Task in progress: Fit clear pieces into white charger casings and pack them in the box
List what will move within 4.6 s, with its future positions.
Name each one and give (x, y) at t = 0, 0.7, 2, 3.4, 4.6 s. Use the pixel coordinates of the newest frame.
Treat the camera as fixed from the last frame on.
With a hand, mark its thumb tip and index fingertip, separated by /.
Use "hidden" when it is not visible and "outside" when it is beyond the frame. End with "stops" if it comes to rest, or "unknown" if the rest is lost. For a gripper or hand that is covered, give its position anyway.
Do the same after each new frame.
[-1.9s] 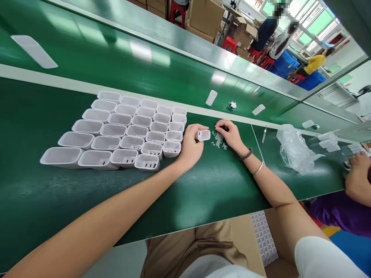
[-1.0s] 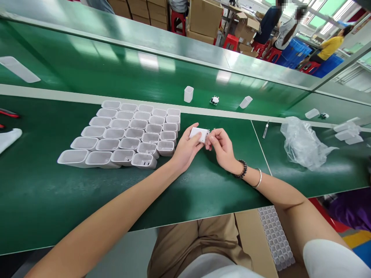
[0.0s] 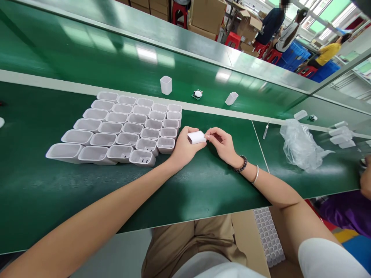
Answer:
white charger casing: (197, 137) (196, 138) (215, 162) (220, 172) (217, 164)
left hand: (207, 143)/(198, 133) (207, 144)/(199, 133) (216, 168)/(217, 158) (220, 181)/(223, 169) (223, 176)/(222, 162)
right hand: (206, 136)/(206, 138) (204, 138)/(206, 138) (215, 126)/(216, 132) (203, 130)/(201, 133) (203, 129)/(202, 133)

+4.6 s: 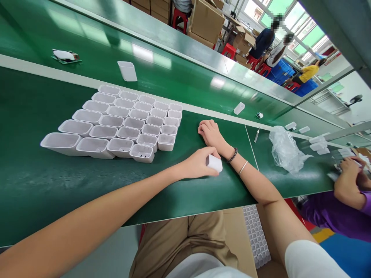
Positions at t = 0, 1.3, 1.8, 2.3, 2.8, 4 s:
white charger casing: (214, 163) (196, 135) (197, 135) (196, 136) stops
left hand: (219, 173)/(218, 161) (206, 142)/(199, 131) (206, 142)/(199, 131) (205, 142)/(198, 133) (205, 144)/(199, 133) (204, 143)/(199, 136)
right hand: (201, 130)/(199, 134) (207, 135)/(205, 137) (211, 128)/(205, 127) (203, 133)/(202, 133) (203, 136)/(205, 136) (205, 141)/(210, 150)

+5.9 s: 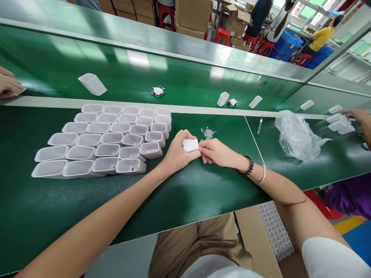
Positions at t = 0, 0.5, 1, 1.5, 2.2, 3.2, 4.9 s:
white charger casing: (191, 145) (190, 144) (191, 145) (191, 147) (192, 142) (203, 137) (204, 94)
left hand: (198, 151)/(192, 143) (199, 151)/(192, 143) (197, 151)/(193, 143) (199, 153)/(194, 144) (196, 142)/(195, 136) (198, 138)/(205, 147) (202, 148)/(203, 144)
right hand: (201, 149)/(204, 158) (200, 150)/(203, 157) (199, 151)/(202, 157) (199, 154)/(204, 159) (194, 151)/(203, 144) (199, 139)/(196, 129) (199, 90)/(204, 87)

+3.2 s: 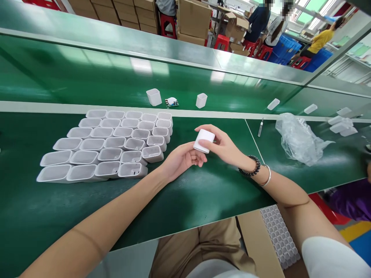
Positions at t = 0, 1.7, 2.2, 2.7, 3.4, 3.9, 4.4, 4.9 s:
white charger casing: (204, 141) (205, 98) (212, 99) (220, 100) stops
white charger casing: (152, 154) (152, 154) (152, 154) (152, 154) hidden hidden hidden (157, 144)
left hand: (198, 142)/(206, 150) (202, 151)/(204, 148) unknown
right hand: (200, 143)/(196, 133) (200, 94)/(204, 92) unknown

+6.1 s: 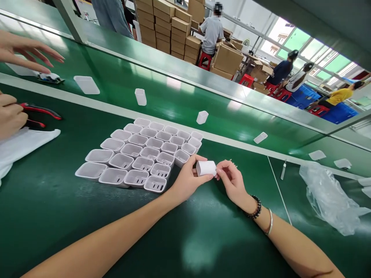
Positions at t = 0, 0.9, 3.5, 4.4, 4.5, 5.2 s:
white charger casing: (206, 168) (206, 168) (207, 177) (207, 177) (208, 176) (205, 173)
left hand: (215, 176)/(206, 164) (214, 177)/(205, 163) (219, 184)/(213, 172) (218, 190)/(210, 177) (218, 188)/(210, 177) (213, 185)/(210, 174)
right hand: (219, 170)/(217, 172) (220, 170)/(217, 174) (215, 182)/(216, 185) (212, 185)/(215, 193) (212, 184)/(215, 193) (216, 185)/(218, 192)

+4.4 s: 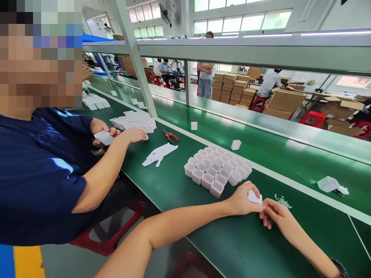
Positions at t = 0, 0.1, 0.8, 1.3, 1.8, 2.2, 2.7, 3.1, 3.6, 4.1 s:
white charger casing: (255, 198) (256, 197) (255, 191) (258, 192) (259, 191) (265, 205) (264, 196) (274, 205) (279, 214) (281, 224)
left hand: (265, 212)/(258, 198) (265, 210)/(258, 198) (261, 200)/(258, 192) (265, 204)/(261, 193) (268, 203)/(259, 190) (260, 202)/(268, 200) (273, 212)/(269, 188) (276, 212)/(283, 194) (281, 230)/(289, 195) (279, 229)/(283, 206)
right hand: (260, 202)/(262, 215) (260, 202)/(262, 215) (263, 199)/(265, 209) (265, 204)/(269, 213) (265, 207)/(272, 213) (258, 215)/(268, 200) (265, 209)/(264, 192) (262, 210)/(268, 191) (260, 222)/(264, 196) (264, 222)/(263, 201)

